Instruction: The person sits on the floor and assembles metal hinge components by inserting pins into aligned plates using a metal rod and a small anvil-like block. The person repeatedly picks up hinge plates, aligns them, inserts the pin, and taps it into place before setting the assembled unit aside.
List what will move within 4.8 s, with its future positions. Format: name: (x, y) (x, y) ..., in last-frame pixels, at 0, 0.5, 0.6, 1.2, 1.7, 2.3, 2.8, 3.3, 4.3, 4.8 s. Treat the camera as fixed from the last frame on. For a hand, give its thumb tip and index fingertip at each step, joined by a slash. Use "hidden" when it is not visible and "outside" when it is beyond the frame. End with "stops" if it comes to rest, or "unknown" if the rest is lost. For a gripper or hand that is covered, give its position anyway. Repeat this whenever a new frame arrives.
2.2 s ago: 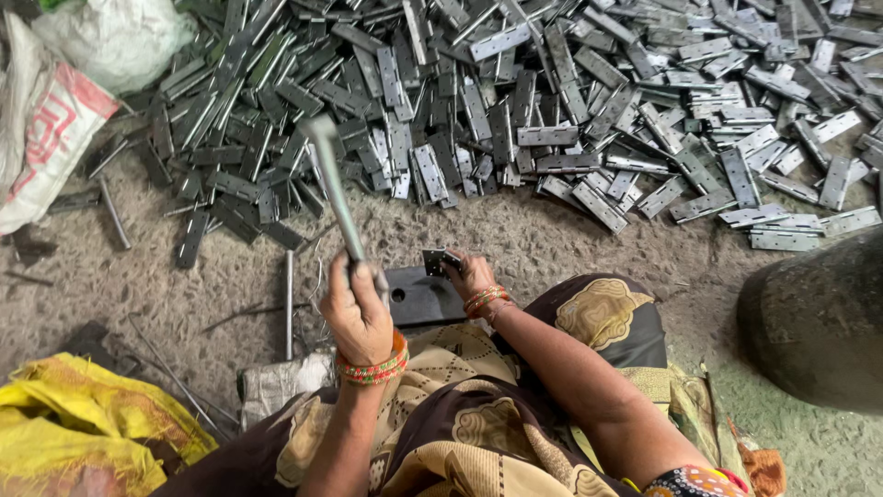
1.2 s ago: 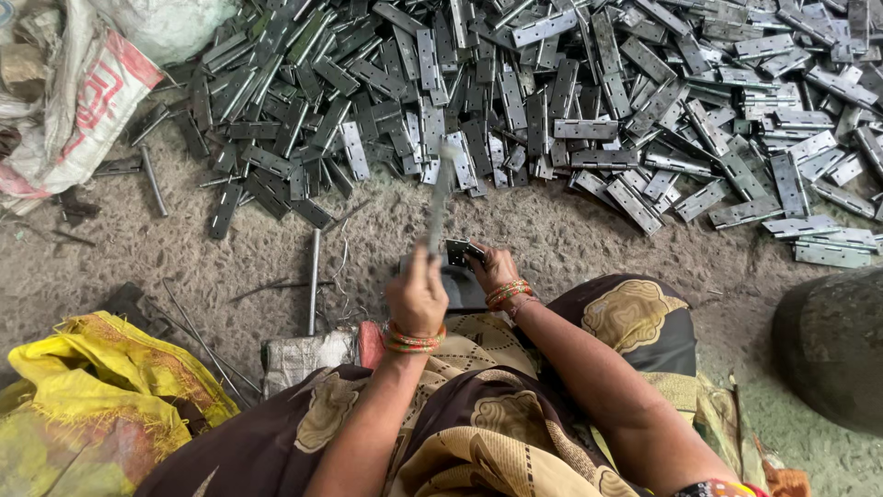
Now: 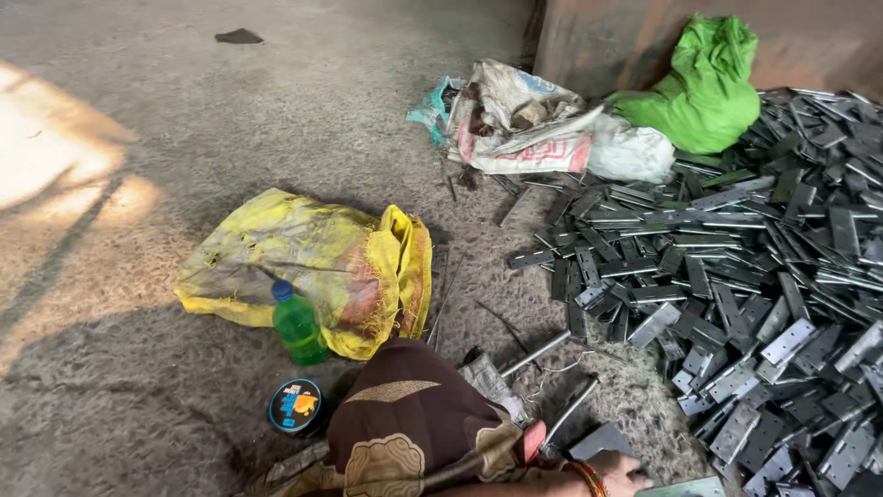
stack of metal hinges: (683, 489) outside outside outside hidden hidden hidden hidden hidden hidden
steel hinge: hidden hidden hidden hidden hidden hidden hidden hidden (789, 463) (735, 460)
left hand: (656, 482)/(640, 471) outside outside (598, 441)/(600, 458) (593, 441)/(592, 456) (579, 453)/(578, 466) (629, 454)/(626, 467) (677, 380)/(723, 415) (671, 447)/(660, 447) (679, 415)/(677, 397)

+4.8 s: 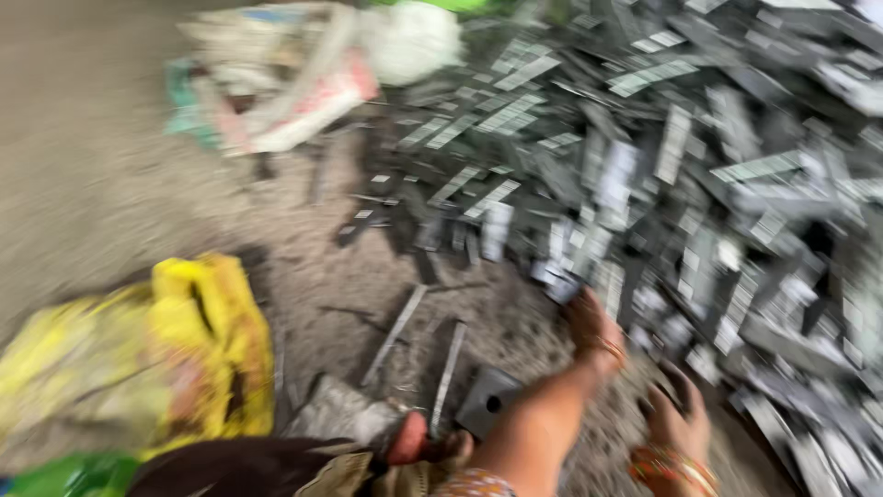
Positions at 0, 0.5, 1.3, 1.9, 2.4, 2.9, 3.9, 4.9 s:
steel hinge: (638, 343) (587, 370) (528, 422) (526, 421) (523, 420) (577, 390) (616, 404) (627, 427)
steel hinge: hidden hidden hidden hidden hidden (611, 280) (636, 282) (563, 330)
left hand: (596, 305)/(587, 287) (587, 348)/(582, 343) (545, 425)/(540, 410) (435, 416)/(435, 403) (530, 403)/(537, 386) (540, 385)/(541, 383) (632, 315)/(621, 281) (540, 344)/(534, 328)
right hand: (653, 388)/(666, 365) (638, 379)/(642, 357) (602, 379)/(606, 358) unknown

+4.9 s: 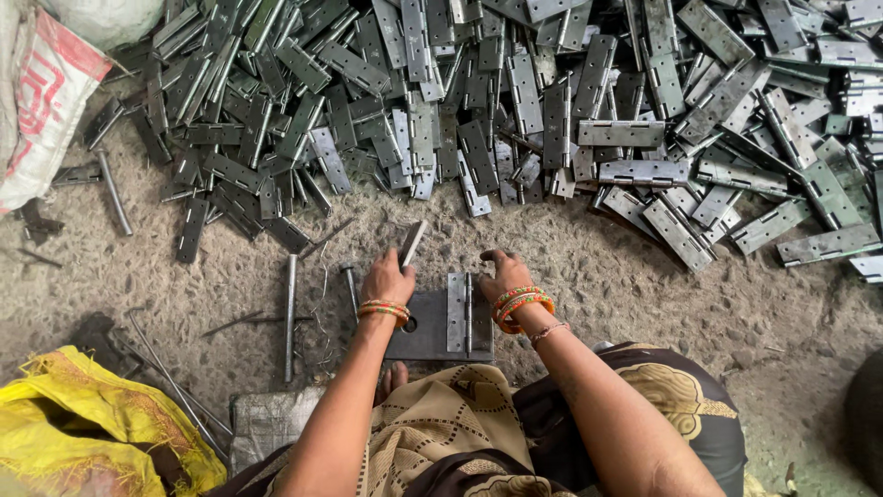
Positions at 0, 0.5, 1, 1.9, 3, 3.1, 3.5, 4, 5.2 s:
steel hinge: (411, 246) (344, 247) (388, 274) (451, 283) (382, 261) (395, 282) (398, 287) (393, 301) (471, 300)
left hand: (407, 268)/(395, 256) (369, 274)/(349, 260) (395, 297)/(376, 284) (452, 307)/(437, 297) (395, 292)/(400, 282) (399, 299)/(401, 295) (391, 308)/(390, 306) (381, 311)/(384, 318) (486, 339)/(468, 316)
right hand: (481, 278)/(488, 255) (485, 271)/(483, 253) (482, 267)/(482, 249) (450, 275)/(458, 260) (476, 231)/(470, 231) (481, 231)/(475, 231) (485, 233)/(481, 233) (486, 237)/(485, 233) (480, 246)/(499, 251)

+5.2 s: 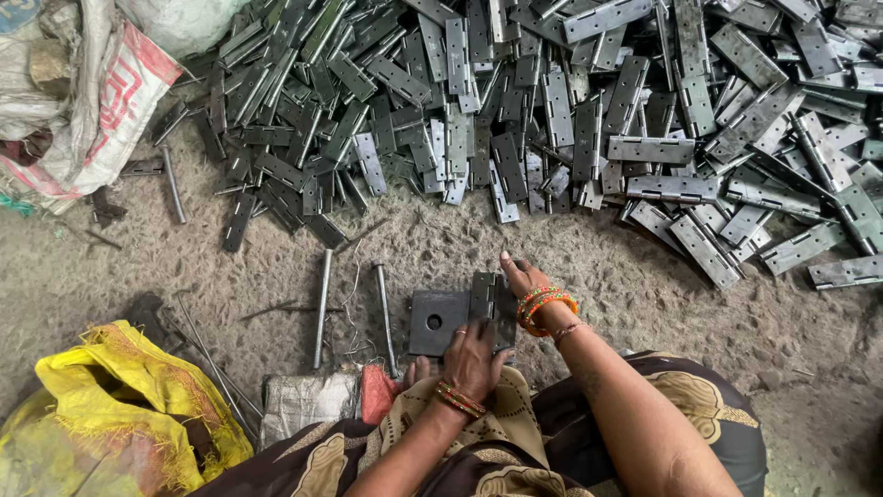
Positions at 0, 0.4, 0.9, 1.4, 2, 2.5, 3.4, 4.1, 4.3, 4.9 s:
steel hinge: (504, 195) (504, 195) (502, 184) (491, 200) (439, 257) (422, 298) (420, 313) (476, 346) stops
left hand: (506, 345)/(489, 322) (483, 280)/(476, 266) (521, 219)/(490, 193) (489, 238)/(474, 200) (434, 261)/(428, 262) (420, 309)/(410, 298) (433, 328)/(419, 316) (477, 357)/(463, 334) (463, 344)/(461, 340) (463, 344)/(458, 349)
right hand: (504, 255)/(522, 263) (525, 237)/(532, 245) (548, 224)/(546, 233) (550, 222)/(544, 235) (544, 228)/(542, 234) (551, 235)/(546, 237) (469, 387)/(466, 374) (482, 324)/(491, 307) (478, 337)/(484, 317) (484, 336)/(483, 325)

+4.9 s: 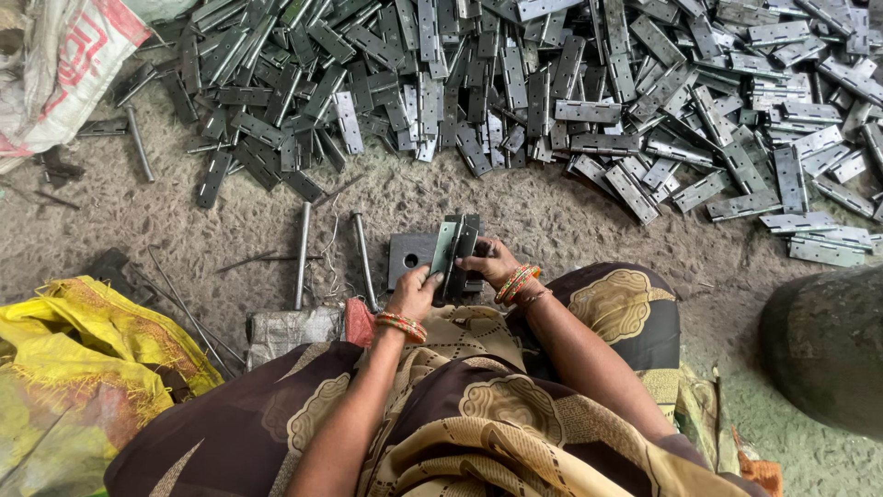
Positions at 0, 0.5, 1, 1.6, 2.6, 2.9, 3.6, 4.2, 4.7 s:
steel hinge: (454, 257) (411, 199) (407, 234) (405, 230) (465, 241) (463, 250) stops
steel hinge: (473, 150) (473, 150) (473, 150) (473, 150) (473, 150) (473, 150) (460, 166) (413, 218) (408, 245)
left hand: (440, 274)/(434, 281) (412, 233)/(413, 231) (403, 248)/(402, 253) (398, 242)/(400, 252) (455, 244)/(447, 240) (467, 190)/(452, 183) (450, 194)/(438, 175) (402, 219)/(400, 221) (401, 263)/(390, 252)
right hand: (459, 262)/(457, 255) (485, 230)/(482, 226) (486, 235)/(492, 229) (480, 241)/(492, 234) (487, 218)/(492, 219) (519, 186)/(513, 181) (533, 179)/(526, 173) (511, 197)/(505, 197) (498, 217)/(494, 218)

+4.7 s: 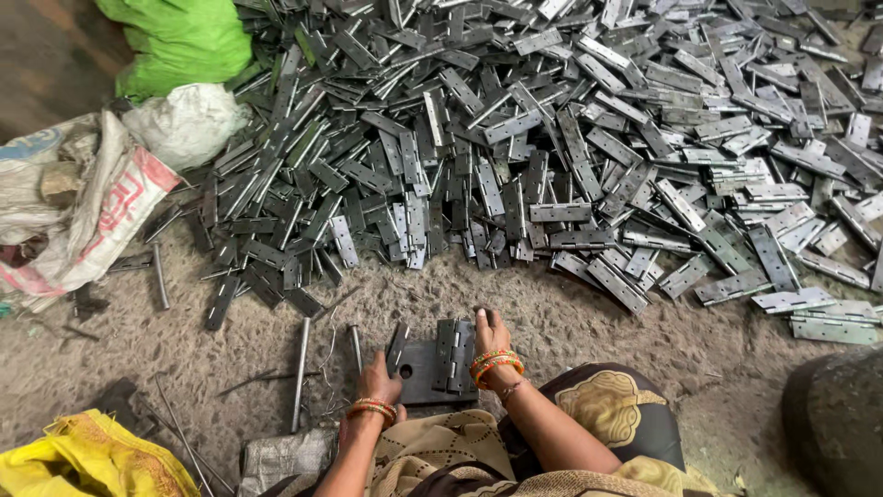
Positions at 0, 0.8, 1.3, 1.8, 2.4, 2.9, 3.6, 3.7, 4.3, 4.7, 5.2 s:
long steel bolt: (356, 351) (356, 351) (356, 351) (356, 351) (356, 351) (356, 351) (356, 351) (356, 351) (356, 351) (356, 351) (352, 373)
steel hinge: (397, 348) (436, 358) (430, 368) (418, 378) (446, 360) (459, 364) (467, 356) (463, 354) (426, 365) stops
left hand: (393, 366)/(381, 356) (423, 385)/(412, 366) (427, 378)/(417, 367) (407, 382)/(410, 377) (441, 386)/(428, 368) (443, 382)/(437, 366) (457, 382)/(440, 360) (459, 380)/(441, 359) (419, 369)/(418, 353) (401, 383)/(405, 351) (367, 406)/(348, 398)
right hand: (482, 313)/(480, 313) (439, 350)/(439, 346) (445, 359)/(446, 353) (451, 356)/(451, 351) (466, 344)/(482, 344) (449, 358)/(487, 354) (455, 362)/(487, 357) (453, 363)/(478, 353) (418, 381)/(431, 346) (423, 378)/(422, 351) (423, 375)/(425, 353)

